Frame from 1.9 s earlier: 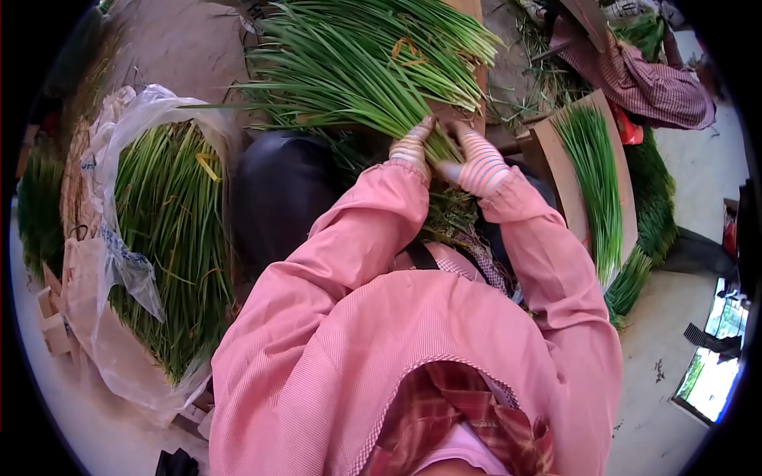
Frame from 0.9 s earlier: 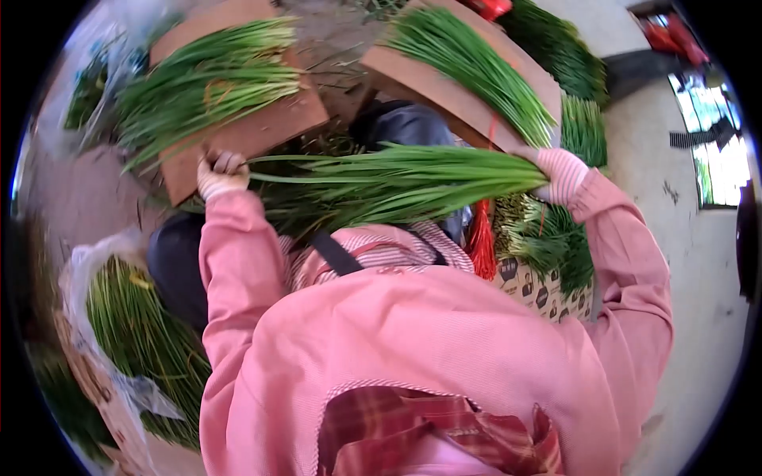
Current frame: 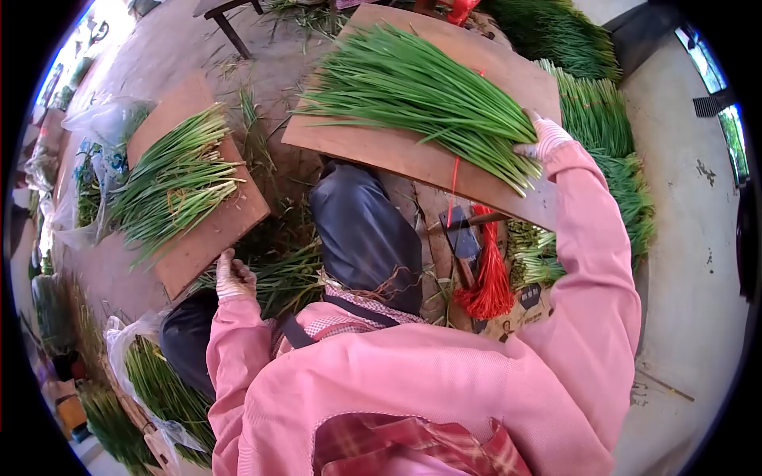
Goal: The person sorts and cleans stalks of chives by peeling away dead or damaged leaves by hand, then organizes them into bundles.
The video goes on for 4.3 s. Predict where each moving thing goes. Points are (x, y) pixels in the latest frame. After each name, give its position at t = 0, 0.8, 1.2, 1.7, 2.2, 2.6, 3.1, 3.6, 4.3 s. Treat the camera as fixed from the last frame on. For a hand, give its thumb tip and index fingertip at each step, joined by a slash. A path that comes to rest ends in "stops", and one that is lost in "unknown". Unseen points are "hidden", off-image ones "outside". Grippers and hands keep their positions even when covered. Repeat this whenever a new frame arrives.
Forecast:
large bunch of green chives: (429, 105) (393, 93) hidden hidden hidden hidden hidden hidden hidden
left hand: (225, 251)/(229, 252) (232, 257)/(231, 248) (291, 122)/(294, 125) (359, 92)/(359, 81) (310, 64)/(310, 64) (374, 37)/(381, 25) (333, 28)/(330, 20) (271, 273)/(274, 262) (230, 275)/(229, 264)
right hand: (515, 151)/(522, 108) (458, 118)/(465, 65) (482, 161)/(485, 103) (482, 157)/(486, 104) (481, 157)/(486, 102) (482, 155)/(488, 102) (483, 154)/(487, 102) (448, 121)/(439, 83) (187, 166)/(187, 159)

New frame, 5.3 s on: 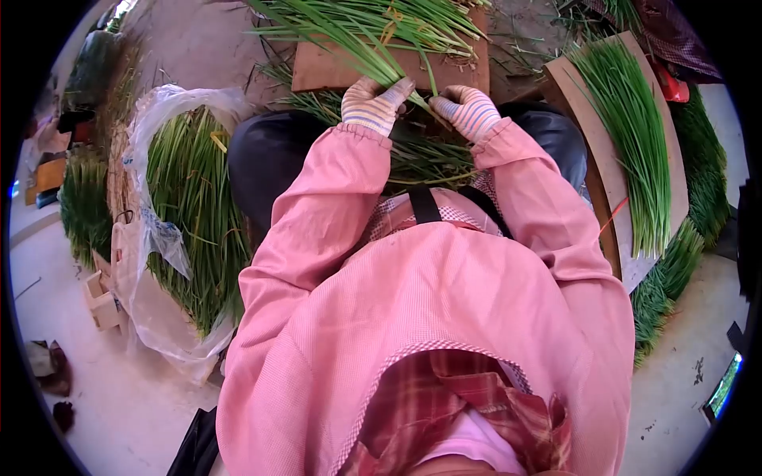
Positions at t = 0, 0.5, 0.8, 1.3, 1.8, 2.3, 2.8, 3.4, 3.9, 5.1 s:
small bunch of chive stalks: (363, 56) (338, 23) (348, 72) (281, 54) (304, 42) (233, 62) (310, 79) (310, 82) (294, 68) (351, 65)
left hand: (411, 81)/(402, 82) (369, 42)/(380, 29) (392, 88)/(405, 90) (314, 46)/(319, 35) (331, 31)/(334, 30) (274, 41)/(270, 35) (354, 86)/(358, 85) (355, 79)/(363, 78) (332, 63)/(331, 56) (377, 81)/(371, 85)
right hand: (429, 102)/(432, 105) (454, 89)/(439, 100) (418, 124)/(416, 124) (421, 138)/(420, 129) (452, 54)/(460, 34) (459, 4)/(458, 3) (476, 59)/(480, 57) (452, 48)/(456, 46) (459, 68)/(456, 58) (415, 112)/(421, 108)

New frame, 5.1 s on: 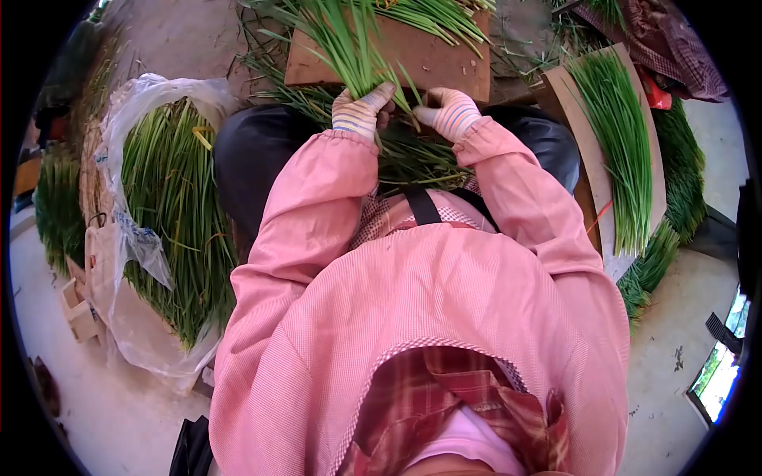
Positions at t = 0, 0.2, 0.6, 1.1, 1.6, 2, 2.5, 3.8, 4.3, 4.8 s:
small bunch of chive stalks: (355, 59) (320, 57) (338, 62) (350, 83) (283, 80) (297, 77) (292, 65) (360, 59) stops
left hand: (386, 79)/(376, 83) (360, 62)/(356, 67) (377, 82)/(372, 89) (387, 107)/(380, 109) (325, 71)/(334, 68) (323, 57)/(327, 55) (324, 48)/(333, 50) (394, 73)/(402, 64) (404, 78)/(417, 74) (407, 80)/(423, 79)
right hand: (417, 114)/(422, 109) (444, 157)/(453, 148) (414, 105)/(410, 109) (399, 111)/(394, 114) (419, 157)/(428, 150) (456, 43)/(455, 35) (448, 18)/(457, 18) (421, 92)/(412, 86) (421, 102)/(415, 101) (420, 98)/(414, 99)

